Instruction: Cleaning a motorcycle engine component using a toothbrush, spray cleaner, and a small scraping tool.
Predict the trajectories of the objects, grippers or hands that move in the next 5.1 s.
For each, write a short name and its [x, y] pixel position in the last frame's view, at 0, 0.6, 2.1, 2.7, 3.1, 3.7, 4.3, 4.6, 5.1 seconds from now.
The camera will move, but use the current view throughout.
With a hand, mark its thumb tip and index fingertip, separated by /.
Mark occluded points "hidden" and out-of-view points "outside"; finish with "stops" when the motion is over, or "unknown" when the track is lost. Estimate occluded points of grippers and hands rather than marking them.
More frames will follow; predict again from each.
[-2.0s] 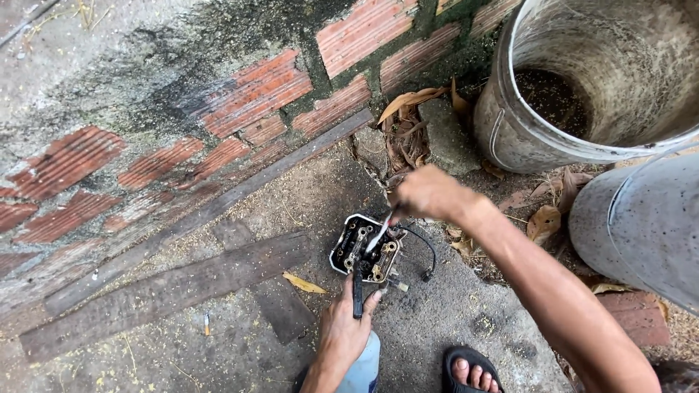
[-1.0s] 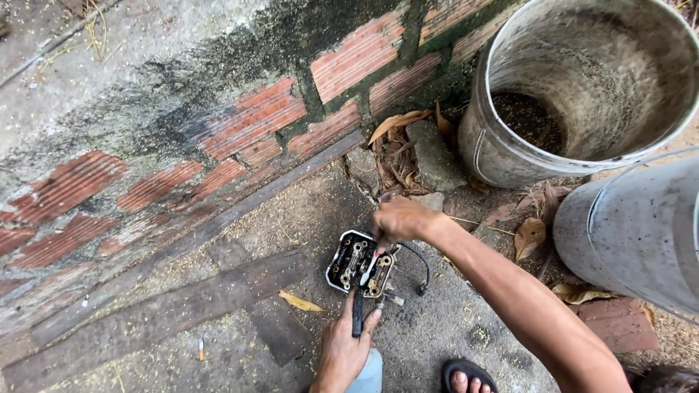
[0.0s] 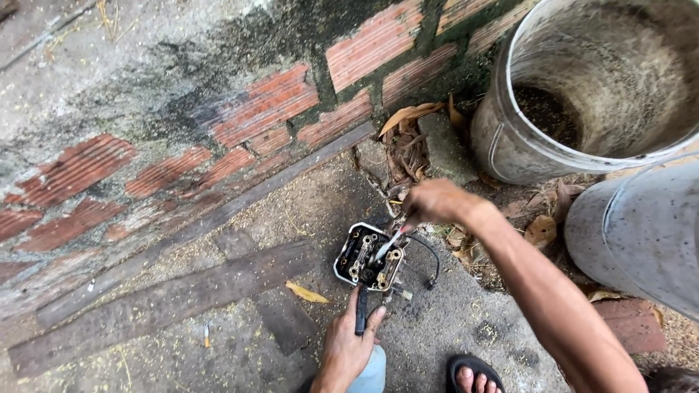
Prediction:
white and red toothbrush: [392, 240] [397, 255] [403, 263] [412, 264] [414, 258] [409, 256] [388, 298] [394, 308] [407, 313]
light blue spray bottle with black nozzle: [360, 323] [360, 330] [370, 325] [374, 323] [370, 326] [342, 340] [358, 336] [357, 331] [368, 329]
left hand: [382, 308]/[356, 285] [380, 313]/[362, 286] [389, 313]/[366, 286] [392, 312]/[368, 287] [389, 317]/[366, 289] [361, 335]/[347, 301] [375, 333]/[363, 301] [373, 330]/[362, 296] [381, 327]/[367, 302]
right hand: [404, 230]/[411, 227] [413, 254]/[421, 251] [427, 264]/[429, 266] [432, 271]/[431, 273] [431, 266]/[431, 265] [428, 265]/[432, 261] [403, 328]/[402, 331] [403, 335]/[406, 341] [420, 341]/[426, 344]

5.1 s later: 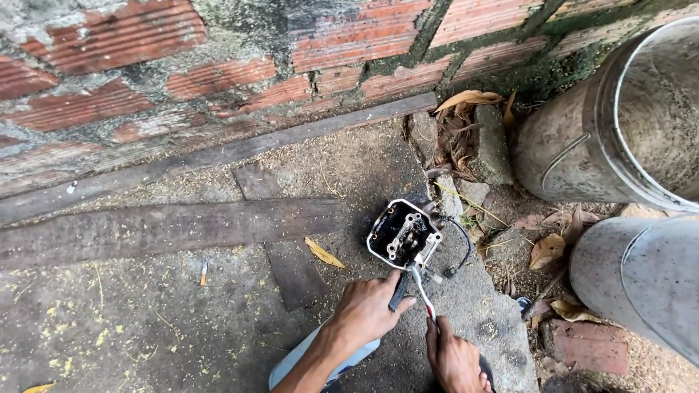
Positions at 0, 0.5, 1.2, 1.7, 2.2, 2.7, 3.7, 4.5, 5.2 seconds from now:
white and red toothbrush: [423, 294] [419, 288] [416, 276] [402, 280] [408, 282] [393, 282] [377, 264] stops
light blue spray bottle with black nozzle: [395, 301] [391, 302] [388, 305] [372, 308] [368, 305] [364, 305] [381, 309] stops
left hand: [413, 303]/[397, 275] [411, 305]/[396, 273] [407, 307]/[394, 272] [396, 308]/[382, 275] [395, 302]/[378, 269] [390, 301]/[377, 269] [403, 300]/[379, 264] stops
right hand: [432, 323]/[435, 327] [426, 316]/[427, 322] [423, 306]/[420, 320] [407, 309]/[400, 322] [410, 299]/[409, 323] [389, 295]/[380, 329] [376, 300]/[365, 307] [373, 298]/[361, 315] [374, 298]/[367, 311]

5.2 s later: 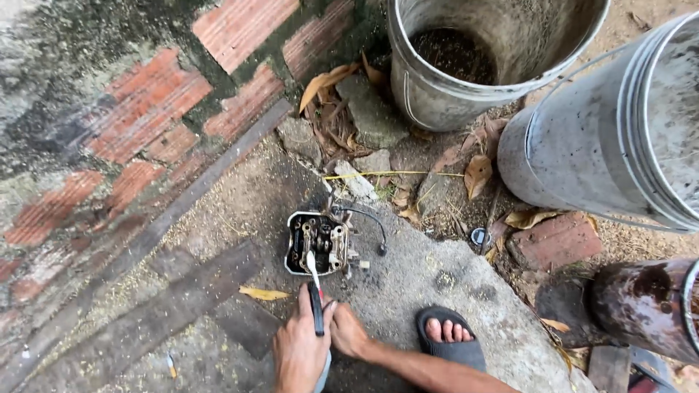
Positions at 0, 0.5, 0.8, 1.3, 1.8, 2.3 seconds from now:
white and red toothbrush: [316, 277] [321, 281] [327, 288] [313, 266] [314, 270] [320, 266]
light blue spray bottle with black nozzle: [319, 323] [310, 324] [310, 327] [306, 326] [304, 329] [312, 327]
right hand: [326, 310]/[327, 325] [331, 303]/[325, 305] [332, 303]/[325, 304] [322, 296]/[320, 311] [315, 296]/[316, 318] [319, 296]/[316, 321]

